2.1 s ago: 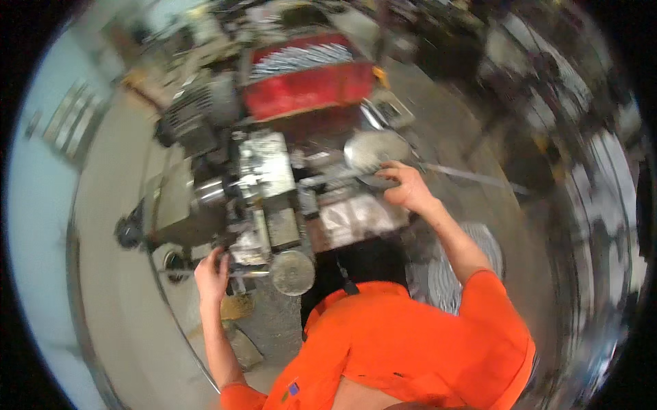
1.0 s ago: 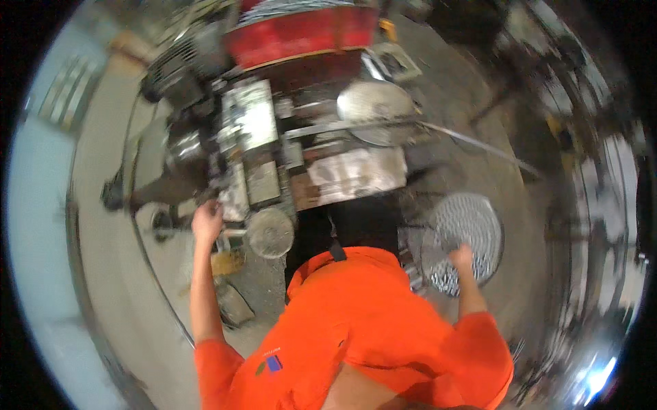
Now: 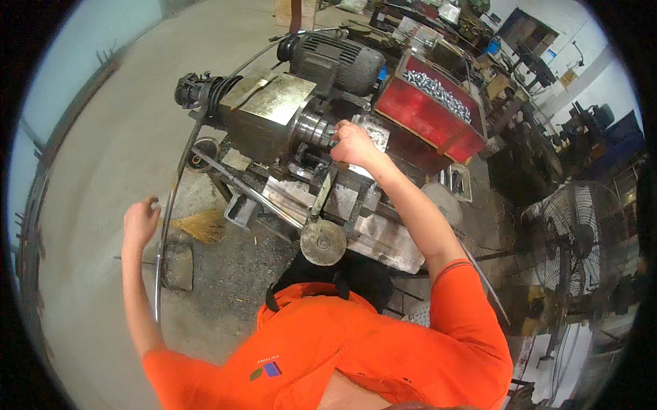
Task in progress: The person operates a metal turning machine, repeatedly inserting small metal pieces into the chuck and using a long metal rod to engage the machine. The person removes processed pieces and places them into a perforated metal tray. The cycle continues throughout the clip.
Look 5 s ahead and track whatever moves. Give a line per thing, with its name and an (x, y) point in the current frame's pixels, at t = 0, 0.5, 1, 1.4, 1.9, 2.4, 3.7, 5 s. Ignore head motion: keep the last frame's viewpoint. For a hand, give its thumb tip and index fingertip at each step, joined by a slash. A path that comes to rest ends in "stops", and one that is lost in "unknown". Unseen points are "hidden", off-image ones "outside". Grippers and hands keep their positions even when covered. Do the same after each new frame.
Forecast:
long curved steel clamping lever: (168, 213) (167, 211) (138, 183) (136, 193) (136, 193) (136, 193) (136, 193) (149, 198)
straight steel lever with round hub: (250, 192) (250, 192) (250, 192) (250, 192) (250, 192) (236, 190) (245, 191) (245, 191)
steel feed lever on large disc: (487, 287) (487, 287) (487, 287) (487, 287) (482, 282) (426, 298) (490, 279) (490, 279)
left hand: (157, 208)/(155, 202) (166, 239)/(158, 235) (117, 212)/(114, 211) (204, 207)/(196, 207) (214, 210)/(211, 201) (219, 163)/(219, 170) (235, 209)/(224, 204) (145, 214)/(140, 229)
right hand: (339, 152)/(336, 140) (326, 141)/(326, 139) (333, 144)/(334, 142) (412, 190)/(409, 174) (477, 286)/(483, 281) (411, 326)/(412, 324) (415, 301)/(422, 292) (319, 151)/(321, 144)

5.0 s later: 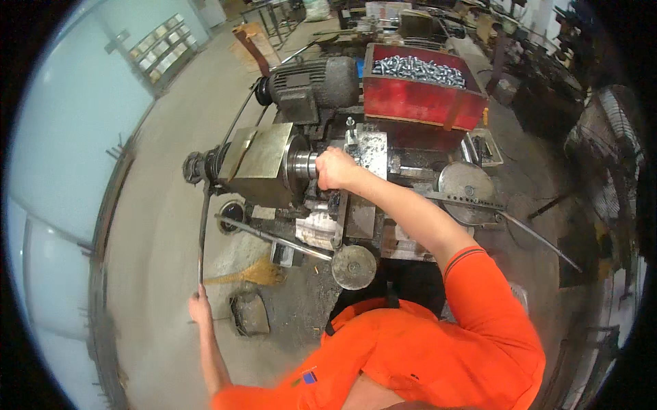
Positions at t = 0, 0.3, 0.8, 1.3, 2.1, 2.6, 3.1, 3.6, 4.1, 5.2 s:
long curved steel clamping lever: (201, 269) (206, 270) (218, 269) (221, 270) (221, 270) (221, 270) (221, 270) (211, 275) (186, 258) (197, 265)
small silver metal piece: hidden hidden hidden hidden hidden (501, 272) (333, 162) hidden hidden (330, 165)
left hand: (200, 285)/(202, 297) (205, 286)/(206, 299) (229, 293)/(220, 297) (296, 227)/(295, 223) (298, 219)/(294, 221) (305, 228)/(303, 226) (212, 278)/(209, 277) (228, 297)/(219, 298) (183, 286)/(181, 284) (240, 228)/(241, 232)
right hand: (327, 181)/(328, 172) (334, 179)/(335, 172) (408, 102)/(406, 82) (509, 257)/(510, 243) (467, 348)/(468, 347) (497, 287)/(495, 277) (341, 166)/(341, 162) (323, 168)/(328, 157) (333, 166)/(341, 164) (534, 257)/(540, 252)

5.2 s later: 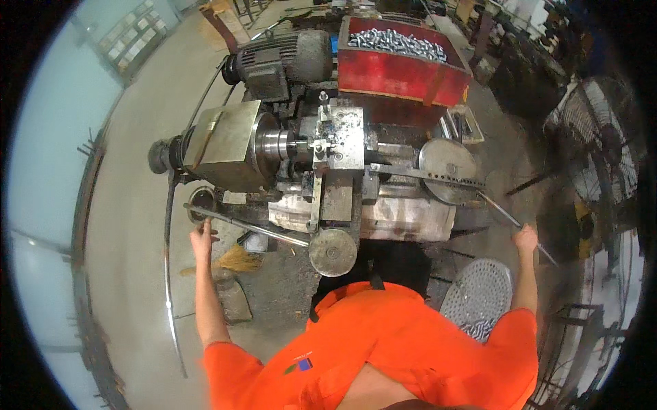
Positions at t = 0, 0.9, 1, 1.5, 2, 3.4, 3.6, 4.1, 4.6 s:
long curved steel clamping lever: (167, 261) (167, 261) (167, 261) (167, 261) (167, 261) (187, 269) (184, 243) (205, 245) (205, 245)
steel feed lever on large disc: (518, 224) (484, 260) (501, 250) (527, 222) stops
small silver metal piece: (301, 145) (301, 145) (301, 145) (301, 145) (301, 145) (320, 115) hidden hidden hidden
left hand: (209, 219)/(211, 223) (214, 212)/(220, 223) (217, 209)/(225, 221) (253, 243)/(241, 238) (259, 246)/(248, 244) (201, 288)/(195, 293) (198, 265)/(187, 264) (264, 214)/(260, 214) (262, 205)/(260, 206)
right hand: (517, 235)/(523, 230) (479, 279)/(485, 275) (500, 262)/(508, 257) (485, 242)/(498, 222) (466, 203)/(468, 189) (325, 128)/(334, 120) (384, 69)/(379, 42) (428, 300)/(433, 289) (468, 328)/(471, 324)

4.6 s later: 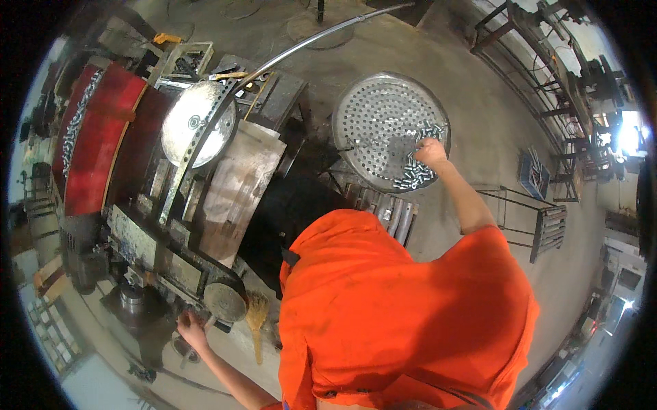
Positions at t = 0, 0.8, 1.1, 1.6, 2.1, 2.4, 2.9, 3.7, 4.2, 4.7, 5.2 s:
long curved steel clamping lever: (195, 381) (195, 381) (195, 381) (195, 381) (195, 381) (195, 381) (223, 399) (221, 409) stops
steel feed lever on large disc: (334, 28) (334, 28) (334, 28) (334, 28) (334, 28) (334, 28) (334, 28) (334, 28) (326, 43) (308, 159) (326, 99)
steel tool slide block: (133, 240) (133, 240) (133, 240) (133, 240) (133, 240) (133, 240) (133, 240) (133, 240) (133, 240) (125, 257) (131, 255)
small silver metal piece: hidden hidden (228, 238) (190, 300) (131, 276) (136, 274) stops
left hand: (188, 310)/(190, 310) (189, 315)/(189, 314) (176, 298)/(182, 292) (188, 301)/(197, 299) (179, 371)/(173, 368) (246, 403)/(243, 406) (260, 393)/(260, 395) (231, 321)/(229, 324) (200, 349)/(204, 347) (189, 346)/(192, 341) (192, 343)/(202, 342)
right hand: (419, 154)/(418, 148) (404, 154)/(401, 148) (258, 246)/(244, 244) (214, 304)/(199, 304) (148, 274)/(142, 269) (144, 271)/(142, 271) (143, 272)/(142, 269) (200, 165)/(184, 162) (342, 48)/(341, 38) (347, 171)/(347, 165) (362, 101)/(360, 88)

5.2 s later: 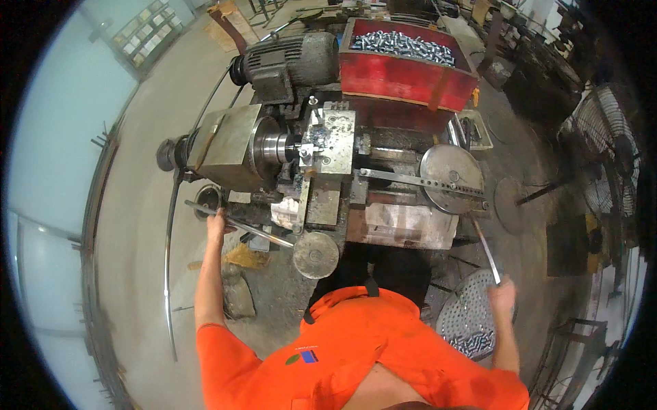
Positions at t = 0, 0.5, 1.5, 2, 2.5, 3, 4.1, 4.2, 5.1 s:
long curved steel clamping lever: (167, 256) (167, 256) (166, 248) (173, 252) (177, 243) (222, 257) stops
straight steel lever with round hub: (240, 225) (252, 220) stops
steel feed lever on large disc: (492, 264) (533, 230) stops
small silver metal piece: (295, 148) (295, 148) (304, 142) (328, 86) (359, 26) hidden hidden hidden hidden
left hand: (223, 205)/(225, 214) (243, 226)/(239, 228) (179, 233)/(174, 229) (169, 265)/(179, 278) (192, 255)/(189, 262) (271, 205)/(274, 201) (270, 207)/(273, 204) (272, 209)/(275, 205) (274, 205)/(278, 205)
right hand: (493, 286)/(501, 279) (488, 249)/(507, 229) (308, 156)/(305, 146) (290, 158)/(292, 151) (352, 74)/(350, 51) (463, 320)/(467, 314) (444, 322)/(446, 321) (449, 310)/(450, 306) (315, 198)/(311, 183)

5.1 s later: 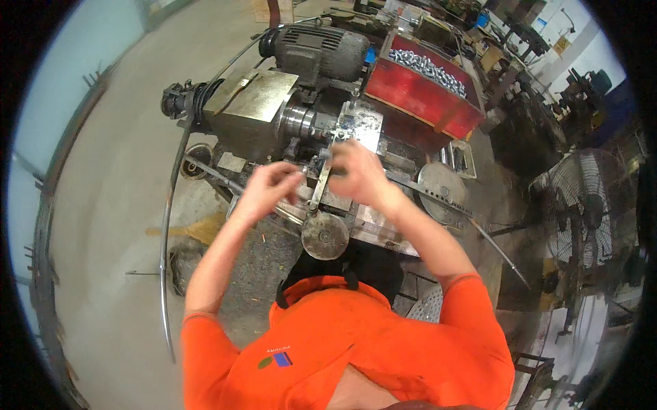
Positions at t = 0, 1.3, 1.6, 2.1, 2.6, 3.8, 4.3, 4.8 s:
long curved steel clamping lever: (166, 225) (136, 190) (140, 203) (140, 203) (140, 203) (140, 203) (140, 203) (150, 202)
steel feed lever on large disc: (500, 251) (500, 251) (500, 251) (485, 267) (437, 278) (504, 247) stops
small silver metal piece: (332, 154) (320, 128) (320, 128) (320, 128) (320, 128) (320, 128) (320, 128) hidden
left hand: (298, 177)/(298, 178) (148, 202)/(144, 194) (227, 217)/(224, 210) (207, 170)/(205, 175) (213, 163)/(212, 167) (244, 216)/(235, 214) (215, 216)/(209, 210) (151, 221)/(142, 229)
right hand: (336, 180)/(334, 165) (344, 150)/(338, 136) (445, 220)/(444, 206) (481, 277)/(486, 276) (419, 306)/(422, 303) (447, 266)/(455, 254) (376, 156)/(375, 137) (313, 143)/(314, 136)

